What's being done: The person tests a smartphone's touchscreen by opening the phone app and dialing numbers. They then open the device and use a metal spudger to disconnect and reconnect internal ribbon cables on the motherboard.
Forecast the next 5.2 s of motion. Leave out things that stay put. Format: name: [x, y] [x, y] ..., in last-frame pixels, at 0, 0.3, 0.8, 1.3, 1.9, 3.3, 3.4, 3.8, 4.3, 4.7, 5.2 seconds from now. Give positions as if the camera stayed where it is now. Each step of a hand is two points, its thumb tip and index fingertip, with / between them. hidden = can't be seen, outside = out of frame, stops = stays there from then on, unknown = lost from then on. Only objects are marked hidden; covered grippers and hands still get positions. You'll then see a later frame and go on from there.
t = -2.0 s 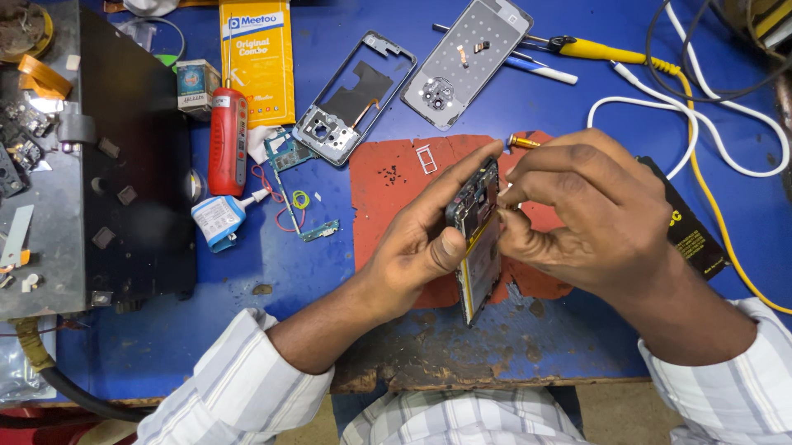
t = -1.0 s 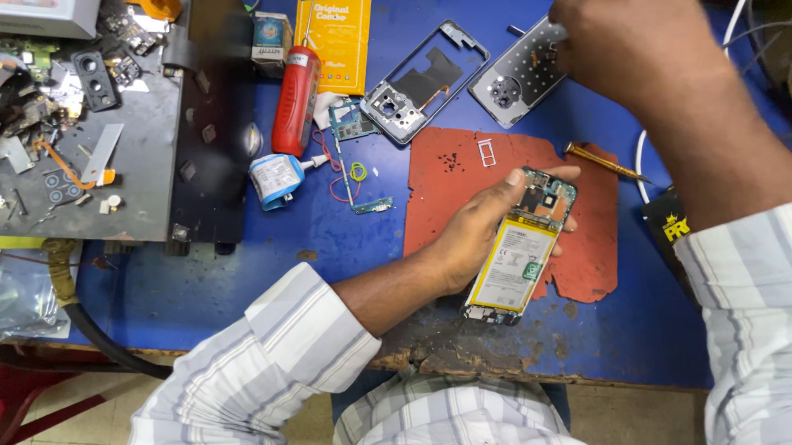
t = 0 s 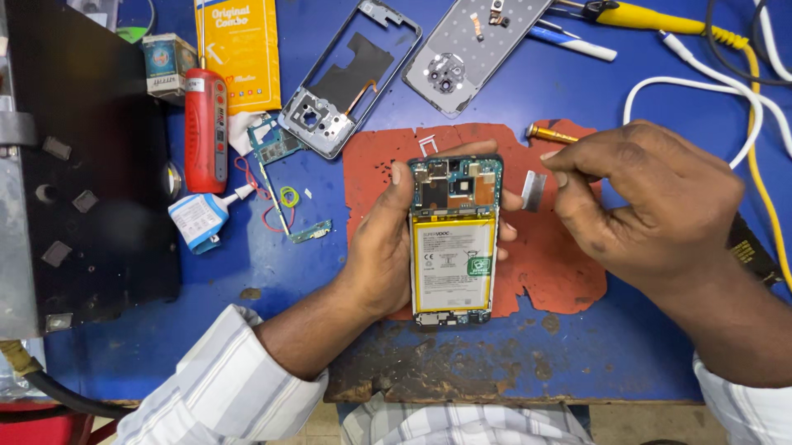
left hand: [392, 161]/[488, 149] [395, 159]/[493, 179] [396, 160]/[494, 179] [404, 168]/[490, 150] [412, 182]/[493, 152] [405, 164]/[503, 191] [407, 165]/[502, 193] [409, 163]/[506, 192] [408, 164]/[502, 188] stops
right hand: [562, 157]/[566, 153] [551, 164]/[553, 158] [548, 165]/[549, 160] [530, 221]/[515, 201] [515, 229]/[515, 214] [548, 175]/[552, 166] [547, 176]/[551, 167] [547, 171]/[551, 162] [537, 193]/[550, 163] [536, 203]/[552, 172] [540, 218]/[550, 178]

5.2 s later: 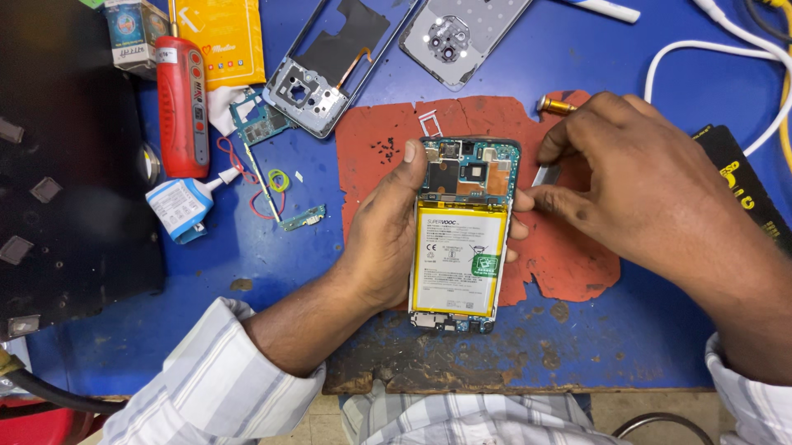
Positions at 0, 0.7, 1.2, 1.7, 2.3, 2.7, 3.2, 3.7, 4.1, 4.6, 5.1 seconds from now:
thin metal pry blade: [543, 176] [549, 172] [563, 163] [551, 172] [568, 152] [566, 159] [537, 207] stops
left hand: [406, 142]/[505, 169] [410, 147]/[504, 168] [408, 148]/[500, 165] [407, 139]/[504, 166] [469, 226]/[477, 148] [462, 247]/[461, 163] [493, 283]/[467, 174] [492, 285]/[464, 176] stops
right hand: [547, 198]/[558, 156] [540, 193]/[545, 167] [542, 187]/[557, 164] [559, 180]/[556, 162] [575, 155]/[576, 135] [575, 170]/[574, 145] [558, 222]/[556, 204] [555, 217]/[556, 205] stops

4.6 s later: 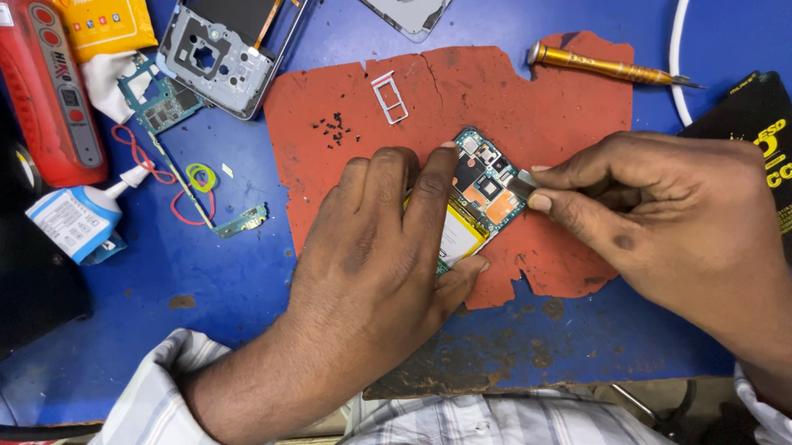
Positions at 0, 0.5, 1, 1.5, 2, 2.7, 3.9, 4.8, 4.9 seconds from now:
thin metal pry blade: [523, 184] [521, 185] [522, 185] [522, 187] [521, 188] [523, 190] [534, 162] [521, 172] [519, 173]
left hand: [474, 274]/[441, 151] [472, 272]/[442, 152] [472, 273]/[443, 154] [472, 272]/[443, 154] [471, 270]/[442, 152] [472, 274]/[445, 153] [491, 262]/[425, 135] [488, 268]/[423, 142] [486, 268]/[420, 142]
right hand: [545, 190]/[551, 179] [546, 190]/[544, 176] [545, 191]/[545, 176] [546, 194]/[547, 179] [548, 195]/[550, 182] [549, 199]/[549, 184] [551, 171]/[545, 146] [544, 181]/[547, 163] [544, 184]/[547, 172]

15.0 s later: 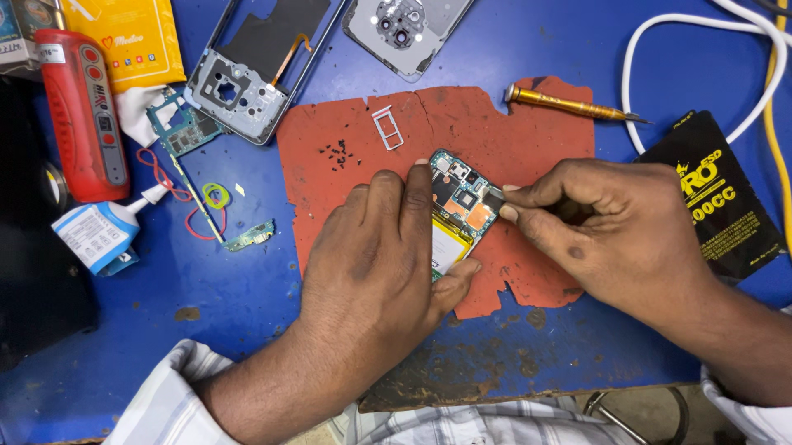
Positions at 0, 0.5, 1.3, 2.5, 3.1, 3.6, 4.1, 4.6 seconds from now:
opened smartphone with exposed battery: [443, 236] [443, 234] [450, 229] [461, 223] stops
thin metal pry blade: [494, 198] [537, 210] hidden hidden hidden hidden hidden hidden
left hand: [472, 271]/[420, 165] [471, 270]/[417, 162] [479, 266]/[426, 158] [491, 260]/[439, 158] stops
right hand: [525, 213]/[523, 203] [558, 209]/[558, 194] [520, 198]/[525, 177] [488, 197]/[518, 175] [497, 192]/[521, 173] [532, 177]/[552, 159] [497, 198]/[504, 181] [498, 199]/[512, 187]

